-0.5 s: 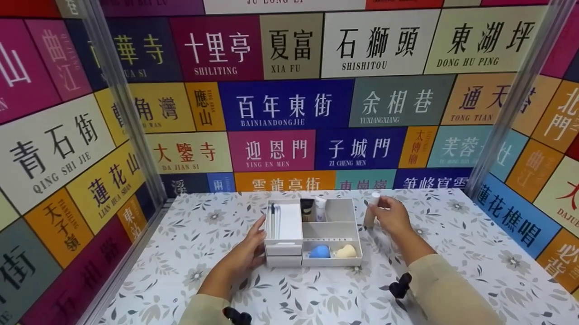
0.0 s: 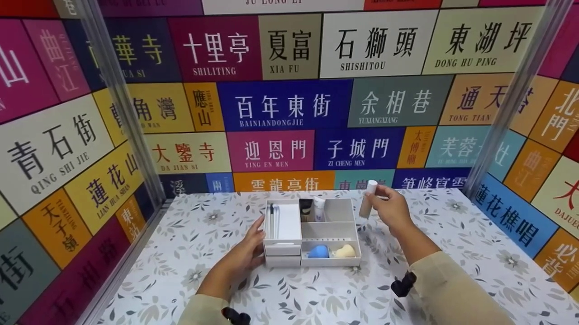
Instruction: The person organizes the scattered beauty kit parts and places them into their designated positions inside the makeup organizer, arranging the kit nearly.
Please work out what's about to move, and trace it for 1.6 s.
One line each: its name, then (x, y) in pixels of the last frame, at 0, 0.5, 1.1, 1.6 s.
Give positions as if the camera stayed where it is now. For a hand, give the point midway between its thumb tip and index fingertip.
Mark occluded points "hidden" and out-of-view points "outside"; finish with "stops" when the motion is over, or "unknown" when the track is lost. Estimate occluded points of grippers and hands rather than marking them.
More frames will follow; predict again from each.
beige foundation bottle with white cap: (367, 200) (358, 195) (343, 202) (339, 207)
right hand: (374, 185) (364, 180) (350, 189) (345, 193)

